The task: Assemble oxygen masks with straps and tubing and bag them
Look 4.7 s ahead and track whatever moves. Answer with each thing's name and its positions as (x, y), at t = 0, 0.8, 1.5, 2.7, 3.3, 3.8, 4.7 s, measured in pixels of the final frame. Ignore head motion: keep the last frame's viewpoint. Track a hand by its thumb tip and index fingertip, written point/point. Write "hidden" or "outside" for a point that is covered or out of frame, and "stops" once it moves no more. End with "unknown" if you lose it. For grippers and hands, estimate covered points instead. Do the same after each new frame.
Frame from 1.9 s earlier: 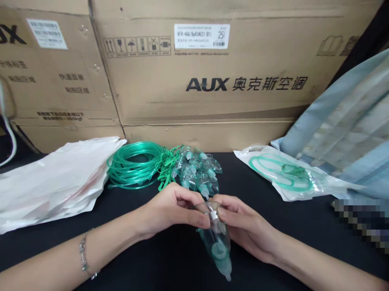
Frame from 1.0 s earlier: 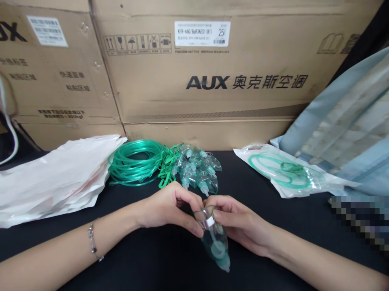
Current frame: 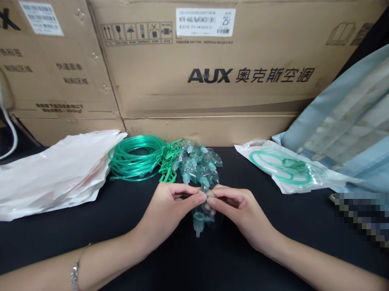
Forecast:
left hand: (209, 195)/(212, 195) (199, 189)/(199, 192) (196, 203)/(195, 200) (186, 238)/(193, 200) unknown
right hand: (206, 201)/(204, 207) (204, 201)/(209, 207) (205, 188)/(210, 204) (225, 232)/(206, 201) (224, 231)/(206, 202) (225, 231)/(206, 202) (228, 214)/(219, 213)

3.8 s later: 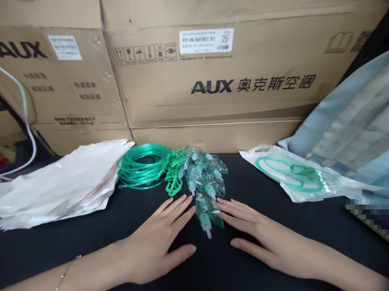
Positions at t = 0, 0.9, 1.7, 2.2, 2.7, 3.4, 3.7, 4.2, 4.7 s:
clear green oxygen mask: (208, 213) (208, 213) (208, 213) (208, 213) (208, 213) (212, 215) (205, 217) (202, 213) (187, 187)
green elastic strap: hidden hidden hidden (217, 117) (250, 189) (253, 198) (221, 196) (220, 205) (209, 213)
left hand: (192, 248)/(198, 208) (189, 239)/(196, 211) (169, 150)/(173, 153) (208, 131)/(214, 131) (237, 189)/(239, 190) (217, 230)/(216, 196) (208, 230)/(208, 198) (206, 228)/(207, 193) (194, 198)/(182, 171)
right hand: (233, 242)/(212, 211) (235, 224)/(226, 223) (243, 210)/(238, 217) (229, 185)/(226, 142) (259, 153)/(244, 152) outside (219, 191)/(217, 205) (215, 210)/(217, 211) (218, 214)/(218, 211)

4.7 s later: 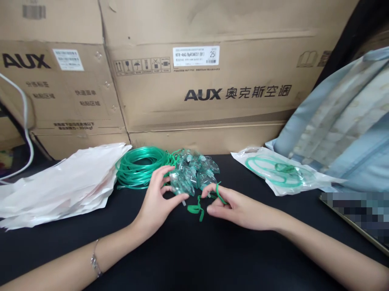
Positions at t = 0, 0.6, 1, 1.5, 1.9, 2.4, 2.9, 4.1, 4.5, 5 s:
clear green oxygen mask: (181, 184) (191, 191) (190, 189) (192, 192) (192, 195) (193, 197) (194, 194) (200, 196) (203, 187) (211, 178)
green elastic strap: (199, 205) (199, 206) (199, 208) (199, 210) (199, 211) (202, 213) (219, 211) (225, 205) (228, 204) (225, 205)
left hand: (187, 193)/(176, 169) (193, 202)/(189, 173) (191, 203)/(188, 174) (191, 204)/(193, 175) (190, 205)/(197, 177) (193, 209)/(199, 179) (195, 208)/(193, 176) (198, 206)/(196, 173) (197, 197)/(193, 164) (196, 219)/(204, 229)
right hand: (207, 204)/(207, 203) (210, 187)/(209, 201) (207, 190)/(202, 188) (207, 191)/(213, 204) (206, 192)/(210, 202) (201, 194)/(201, 193) (204, 198)/(204, 200) (223, 172)/(208, 176) (211, 178)/(196, 170) (216, 171)/(205, 168)

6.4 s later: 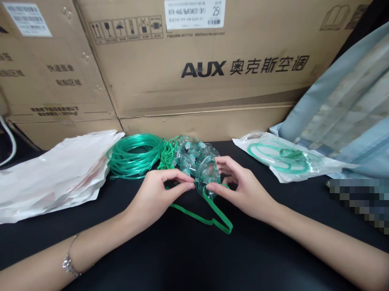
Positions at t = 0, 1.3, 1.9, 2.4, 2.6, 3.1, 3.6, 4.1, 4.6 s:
clear green oxygen mask: (208, 177) (211, 194) (217, 184) (203, 181) (198, 179) (192, 164) (194, 192) (198, 195) (198, 195)
green elastic strap: (205, 220) (198, 232) (197, 225) (193, 222) (190, 214) (185, 202) (167, 218) (177, 215) (177, 215)
left hand: (194, 184)/(195, 185) (196, 192)/(195, 196) (178, 173)/(179, 178) (196, 178)/(196, 171) (193, 178)/(193, 168) (186, 160)/(181, 157) (187, 180)/(183, 178) (178, 182)/(184, 181) (166, 220)/(180, 192)
right hand: (206, 184)/(209, 165) (206, 194)/(196, 184) (212, 183)/(202, 173) (205, 188)/(192, 166) (198, 203)/(197, 157) (192, 207)/(181, 181) (209, 204)/(201, 189) (208, 197)/(205, 182) (234, 223)/(211, 200)

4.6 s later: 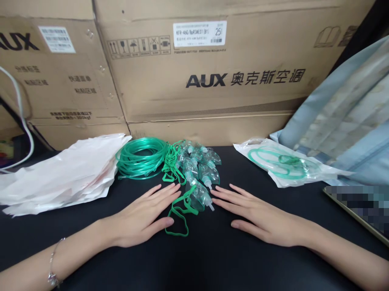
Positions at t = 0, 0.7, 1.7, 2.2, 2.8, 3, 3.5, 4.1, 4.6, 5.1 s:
coiled green oxygen tubing: hidden hidden hidden (142, 150) (144, 141) (145, 134) (143, 145) (144, 113) (141, 108) (181, 66)
right hand: (233, 223)/(212, 201) (232, 223)/(211, 201) (232, 222)/(212, 202) (241, 204)/(226, 195) stops

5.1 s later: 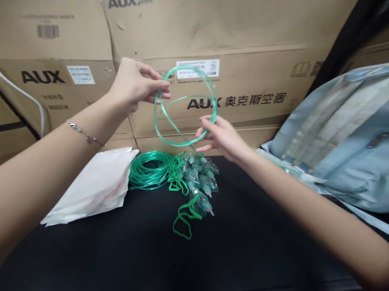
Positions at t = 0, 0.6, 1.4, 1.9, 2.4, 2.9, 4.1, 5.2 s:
clear green oxygen mask: (202, 203) (201, 203) (200, 203) (193, 208) (208, 219) (209, 216) (186, 194) (190, 200)
green elastic strap: (187, 216) (187, 216) (187, 216) (185, 239) (200, 248) (197, 244) (180, 221) (181, 231)
coiled green oxygen tubing: (185, 107) (259, 234) (264, 242) (247, 227) (252, 225) (256, 227) (241, 218) (241, 218)
left hand: (173, 85)/(164, 84) (234, 209)/(226, 193) (207, 215)/(195, 187) (199, 218)/(197, 197) (212, 233)/(215, 207) (212, 233)/(213, 203) (197, 195)/(186, 189) (200, 195)/(192, 192)
right hand: (202, 121)/(201, 121) (277, 226)/(275, 204) (293, 231)/(281, 240) (270, 232)/(254, 232) (264, 235)/(262, 236) (242, 216)/(248, 224) (208, 210)/(213, 224) (207, 210)/(214, 223)

